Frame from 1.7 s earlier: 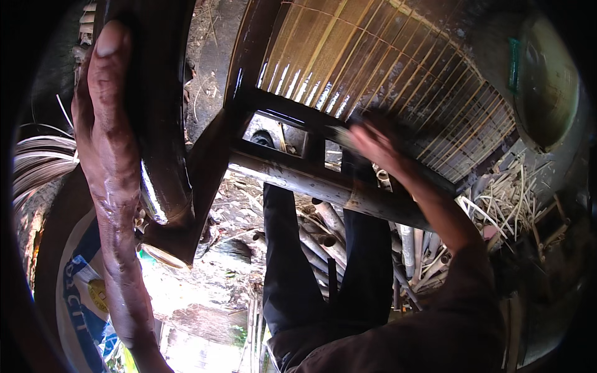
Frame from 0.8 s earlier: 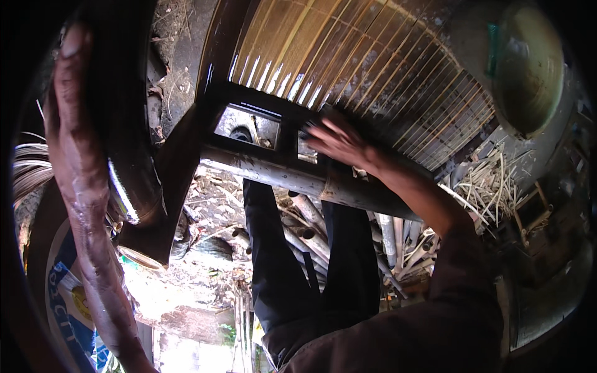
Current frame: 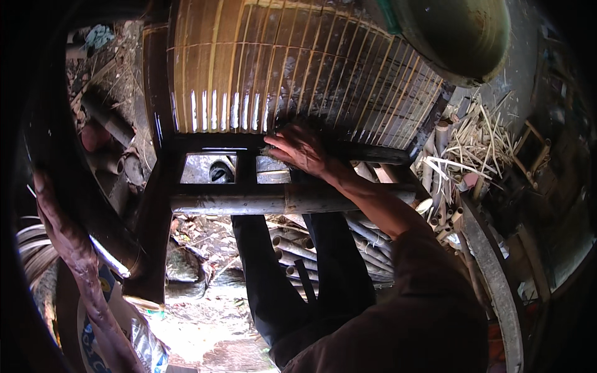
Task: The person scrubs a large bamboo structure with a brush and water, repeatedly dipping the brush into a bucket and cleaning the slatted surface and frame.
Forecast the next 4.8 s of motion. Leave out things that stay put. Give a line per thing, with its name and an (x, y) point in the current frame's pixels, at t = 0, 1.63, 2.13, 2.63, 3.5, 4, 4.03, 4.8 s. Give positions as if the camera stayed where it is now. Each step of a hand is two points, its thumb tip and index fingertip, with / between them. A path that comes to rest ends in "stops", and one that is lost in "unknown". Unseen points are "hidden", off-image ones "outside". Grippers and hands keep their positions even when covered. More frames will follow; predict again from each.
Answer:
scrubbing pad (wire scourer brush): (278, 145) (405, 165) (402, 151) (354, 148) (233, 163) (363, 169) (357, 167) (334, 161)
right hand: (291, 156)/(286, 144) (396, 161)/(398, 158) (399, 163)/(394, 154) (348, 156)/(338, 151) (227, 164)/(237, 170) (349, 166)/(342, 164) (347, 165)/(342, 164) (341, 164)/(336, 165)

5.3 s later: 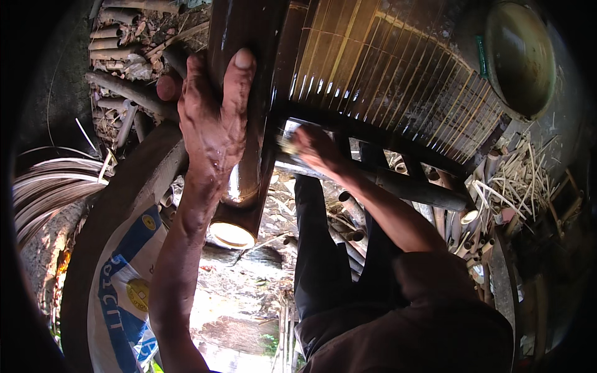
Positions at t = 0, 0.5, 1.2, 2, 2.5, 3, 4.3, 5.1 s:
scrubbing pad (wire scourer brush): (287, 145) (444, 181) (255, 122) (234, 193) (241, 198) (241, 196) (279, 115) (331, 172)
left hand: (236, 89)/(229, 44) (196, 81)/(169, 67) (237, 95)/(210, 41) (224, 41)/(224, 6) (221, 30)/(209, 17) (233, 8)/outside (200, 33)/outside (222, 17)/outside
right hand: (310, 137)/(304, 135) (413, 175)/(414, 172) (254, 138)/(254, 128) (252, 184)/(255, 171) (256, 194)/(252, 186) (249, 202)/(246, 192) (284, 116)/(283, 112) (346, 161)/(354, 163)

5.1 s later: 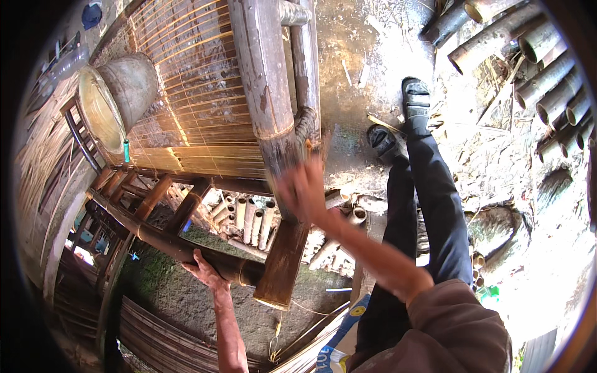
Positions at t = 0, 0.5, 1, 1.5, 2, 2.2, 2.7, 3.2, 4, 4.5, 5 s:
scrubbing pad (wire scourer brush): (282, 183) (285, 4) (266, 106) outside (267, 98) (278, 156) (249, 16) (284, 118) outside outside outside
left hand: (194, 247)/(182, 255) (197, 240)/(186, 248) (205, 241)/(189, 253) (215, 234)/(194, 249) (207, 245)/(190, 250) (213, 254)/(192, 245) (201, 241)/(185, 250) (208, 237)/(191, 253) (203, 241)/(191, 253) (211, 243)/(198, 256) (207, 247)/(192, 261)
right hand: (272, 162)/(281, 145) (277, 61)/(291, 42) (268, 60)/(281, 30) outside (270, 89)/(289, 67) (267, 158)/(274, 146) (262, 31)/(265, 12) (283, 92)/(279, 87) outside outside outside

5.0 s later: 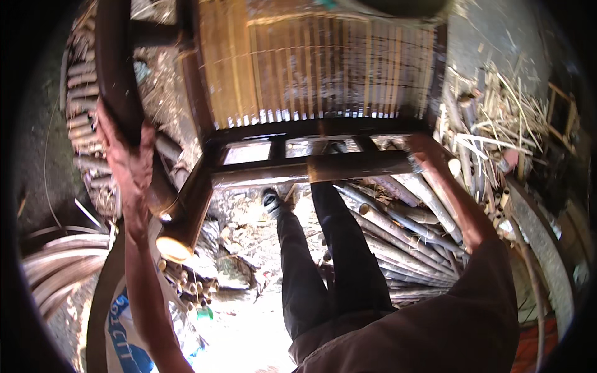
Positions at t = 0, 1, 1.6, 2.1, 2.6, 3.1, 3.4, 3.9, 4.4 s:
scrubbing pad (wire scourer brush): (413, 159) (253, 168) outside outside (191, 186) (401, 158) (442, 152) (346, 150) (385, 157)
left hand: (146, 121)/(98, 102) (149, 118)/(103, 95) (159, 111)/(112, 88) (156, 105)/(112, 89) (131, 100)/(103, 87) (139, 101)/(104, 88) (137, 103)/(107, 87) (138, 102)/(101, 88) (136, 107)/(105, 91)
right hand: (391, 140)/(389, 139) (240, 174)/(240, 168) outside outside (191, 181)/(192, 175) (392, 153)/(395, 149) (435, 128)/(435, 136) (348, 145)/(351, 143) (385, 151)/(391, 145)

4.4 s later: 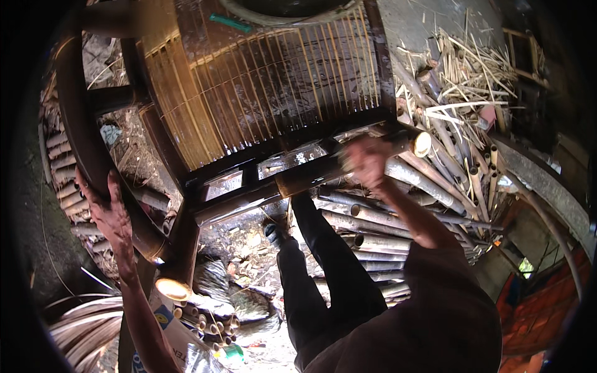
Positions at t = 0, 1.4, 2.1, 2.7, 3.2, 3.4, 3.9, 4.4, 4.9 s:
scrubbing pad (wire scourer brush): (351, 159) (320, 51) (147, 110) (143, 98) (131, 117) (135, 120) (143, 124) (264, 8) outside
left hand: (109, 175)/(81, 166) (133, 171)/(92, 169) (148, 163)/(107, 153) (125, 263)/(125, 260) (91, 238)/(91, 231) (71, 206)/(74, 200) (48, 117)/(52, 112) unknown
right hand: (348, 152)/(353, 145) (328, 25)/(332, 36) (125, 111)/(155, 80) (119, 103)/(156, 63) (109, 123)/(142, 88) (114, 131)/(149, 101) (126, 144)/(156, 123) (266, 4)/(286, 6) outside

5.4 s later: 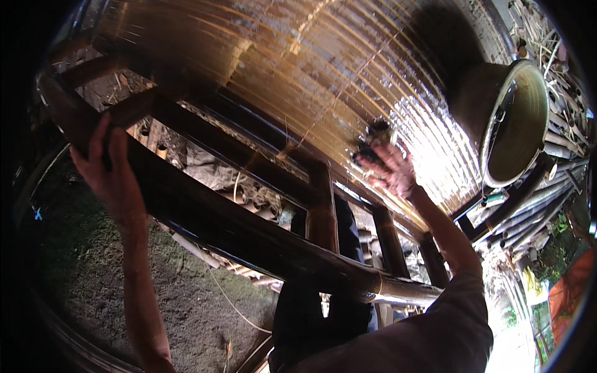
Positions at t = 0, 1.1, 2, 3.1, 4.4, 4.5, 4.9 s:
scrubbing pad (wire scourer brush): (375, 142) (260, 91) (235, 93) (231, 4) (346, 104) (422, 171) (314, 106)
left hand: (115, 132)/(105, 116) (134, 137)/(119, 125) (136, 144)/(122, 125) (123, 138)/(121, 125) (113, 149)/(107, 136) (111, 150)/(108, 136) (108, 144)/(107, 132)
right hand: (377, 173)/(366, 155) (256, 81)/(249, 69) (229, 93)/(227, 86) (249, 4)/outside (352, 107)/(355, 102) (401, 161)/(406, 151) (319, 112)/(315, 104)

